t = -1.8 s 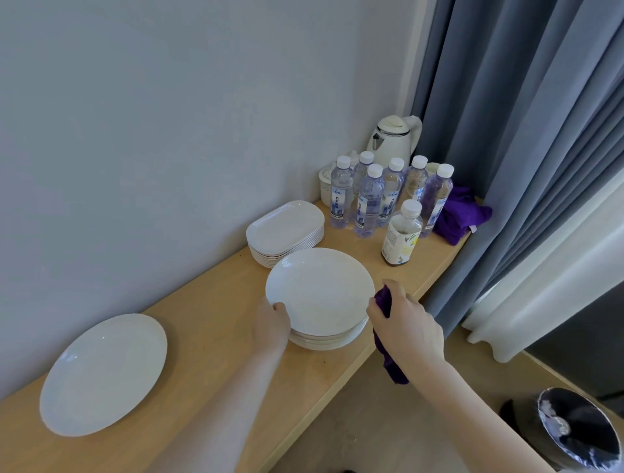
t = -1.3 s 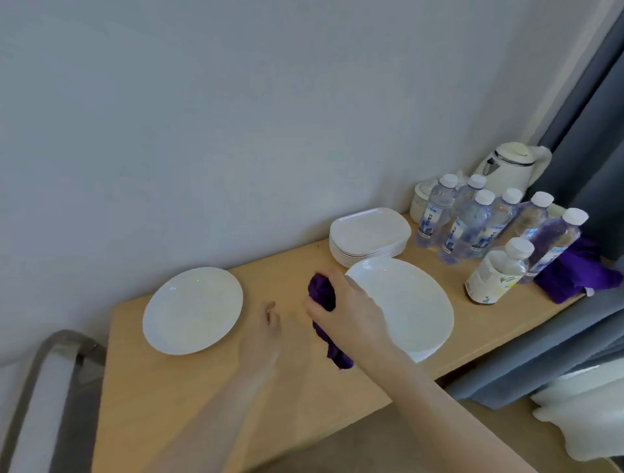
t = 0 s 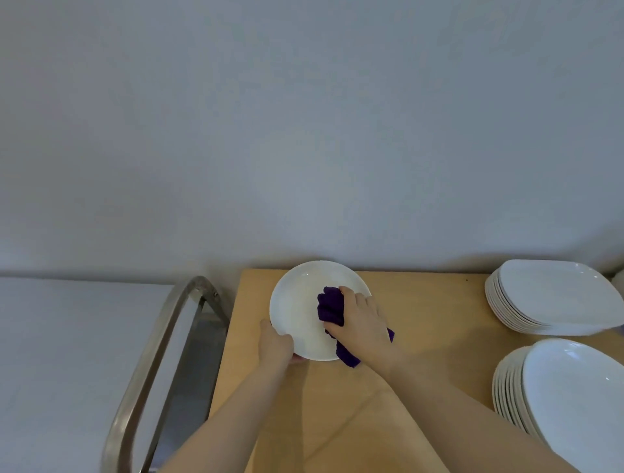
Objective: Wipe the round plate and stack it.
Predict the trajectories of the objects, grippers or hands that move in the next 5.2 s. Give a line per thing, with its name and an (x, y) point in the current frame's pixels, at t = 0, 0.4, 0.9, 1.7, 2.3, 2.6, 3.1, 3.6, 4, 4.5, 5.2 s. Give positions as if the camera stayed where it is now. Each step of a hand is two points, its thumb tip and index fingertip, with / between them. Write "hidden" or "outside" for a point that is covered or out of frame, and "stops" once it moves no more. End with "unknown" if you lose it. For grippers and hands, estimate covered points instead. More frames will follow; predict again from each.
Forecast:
purple cloth: (340, 322) (349, 319) (345, 318) (318, 348) (333, 320) (334, 316) (321, 303) (316, 306) (350, 314) (324, 310) (341, 313)
round white plate: (320, 310) (323, 321) (339, 335) (326, 326) (324, 314) (328, 315) (343, 318) (329, 301) (326, 316) (353, 337) (337, 349)
left hand: (290, 338)/(283, 323) (293, 348)/(287, 329) (301, 358)/(298, 339) (293, 358)/(291, 338) (288, 343)/(278, 321) (290, 343)/(285, 321) (295, 336)/(305, 316) (289, 334)/(293, 314) (285, 342)/(281, 319) (301, 354)/(312, 333) (286, 365)/(294, 344)
right hand: (326, 319)/(340, 288) (344, 313)/(343, 289) (343, 314)/(348, 289) (319, 357)/(308, 329) (345, 281)/(349, 299) (337, 313)/(348, 289) (301, 298)/(313, 255) (294, 326)/(295, 299) (339, 330)/(339, 301) (308, 315)/(311, 273) (329, 327)/(332, 280)

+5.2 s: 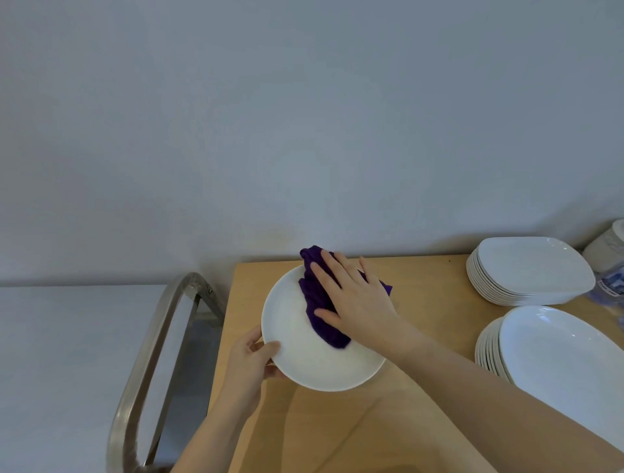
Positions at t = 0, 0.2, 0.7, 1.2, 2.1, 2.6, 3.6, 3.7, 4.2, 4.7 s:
purple cloth: (330, 295) (334, 285) (314, 297) (307, 302) (355, 275) (350, 272) (327, 274) (318, 293) (309, 323) (352, 302)
round white plate: (326, 327) (332, 328) (345, 351) (336, 362) (313, 307) (314, 309) (325, 313) (327, 307) (308, 300) (329, 295)
left hand: (279, 345)/(286, 326) (284, 345)/(291, 325) (292, 333)/(307, 322) (285, 328)/(302, 323) (278, 328)/(265, 297) (273, 290)/(290, 266) (278, 308)/(291, 307) (276, 304)/(294, 304) (257, 299)/(279, 298) (284, 291)/(299, 292)
right hand: (319, 309)/(319, 265) (328, 296)/(334, 253) (300, 298)/(296, 271) (304, 289)/(304, 282) (351, 261)/(354, 269) (341, 264)/(349, 265) (315, 278)/(315, 258) (302, 295)/(302, 269) (292, 350)/(295, 320) (355, 344)/(348, 308)

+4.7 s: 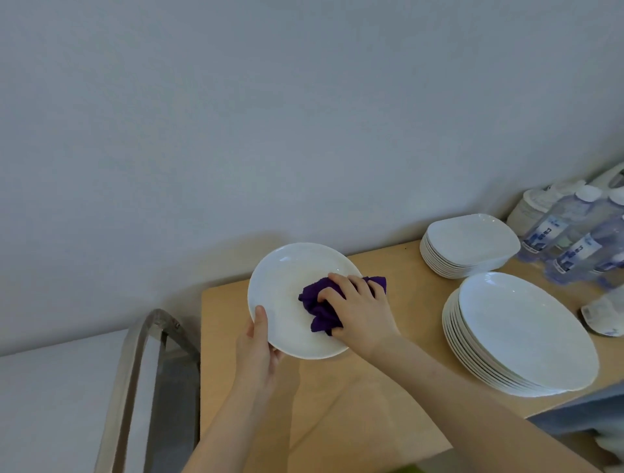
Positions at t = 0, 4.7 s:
purple cloth: (330, 302) (387, 342)
round white plate: (307, 300) (539, 322)
left hand: (263, 306)/(277, 304) (372, 315)/(368, 305)
right hand: (339, 342)/(327, 309) (420, 311)/(411, 302)

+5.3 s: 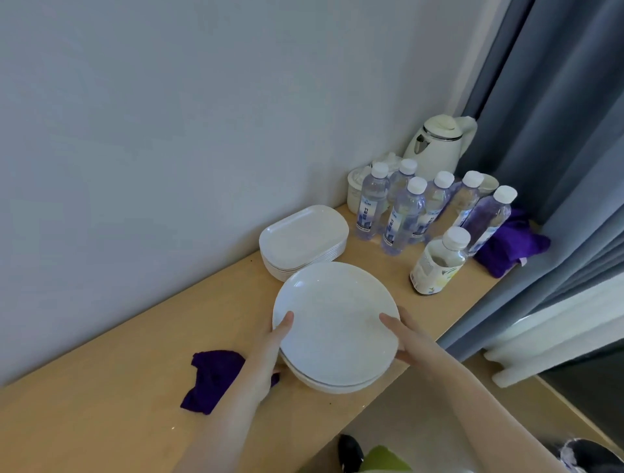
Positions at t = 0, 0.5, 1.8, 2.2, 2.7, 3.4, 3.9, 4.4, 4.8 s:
round white plate: (336, 322) (335, 324) outside outside outside outside outside outside outside
stack of round white plates: (336, 328) (336, 328) outside outside outside outside outside outside outside
left hand: (297, 309)/(293, 308) (298, 334)/(296, 326) outside unknown
right hand: (379, 312)/(379, 307) (377, 314)/(370, 300) outside outside outside outside outside outside outside

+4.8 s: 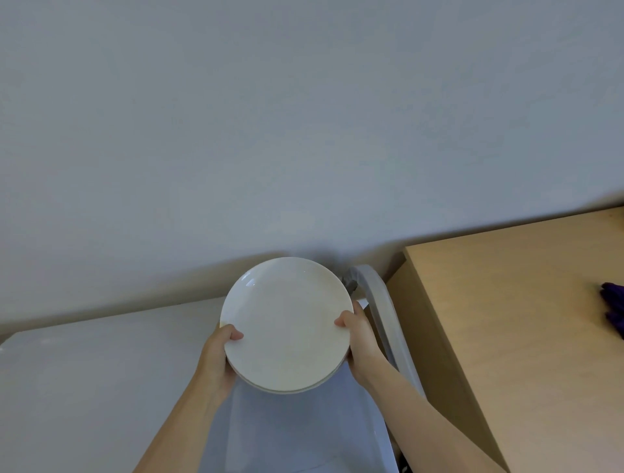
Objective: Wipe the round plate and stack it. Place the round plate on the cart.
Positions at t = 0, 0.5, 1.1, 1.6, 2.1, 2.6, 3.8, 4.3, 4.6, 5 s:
purple cloth: (614, 307) (614, 307) (614, 307) (614, 307) (614, 307) (614, 307) outside outside outside outside
round white plate: (287, 324) (292, 324) (292, 320) (292, 312) stops
left hand: (245, 335)/(253, 319) (252, 340)/(254, 312) (248, 344)/(247, 318) (345, 391)/(348, 355) outside outside outside outside outside outside
right hand: (333, 324)/(334, 298) (339, 321)/(338, 297) (336, 336)/(354, 299) (385, 399)/(385, 347) outside outside outside outside outside outside

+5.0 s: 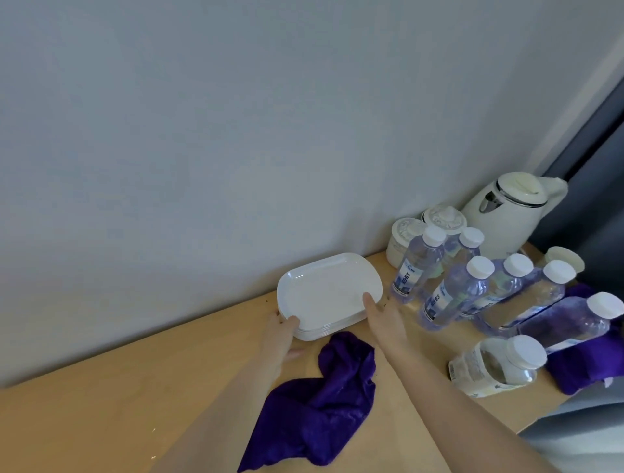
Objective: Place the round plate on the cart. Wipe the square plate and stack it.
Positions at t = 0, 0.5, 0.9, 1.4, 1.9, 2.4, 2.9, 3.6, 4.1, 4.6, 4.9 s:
purple cloth: (317, 408) (317, 408) (317, 408) (317, 408) (317, 408) (317, 408) (314, 409) (327, 385) (287, 404) (247, 412) (208, 427)
stack of white rounded rectangular plates: (330, 295) (326, 298) (286, 313) (185, 380) (121, 437) (114, 451) (110, 459) stops
left hand: (297, 322)/(289, 311) (291, 327)/(287, 309) (248, 349)/(241, 331) (132, 434)/(137, 408) outside/(80, 459) outside/(76, 468) (65, 466)/(65, 423) (296, 425)/(284, 399) (252, 359)/(257, 361) (183, 386)/(192, 376) (200, 423)/(213, 397)
right hand: (366, 292)/(391, 291) (361, 303)/(370, 288) (327, 314)/(336, 295) (241, 373)/(255, 347) (186, 428)/(207, 399) (184, 443)/(213, 415) (253, 415)/(258, 392) (316, 405)/(300, 387) (285, 383)/(284, 346) (257, 378)/(239, 396) (170, 426)/(167, 383)

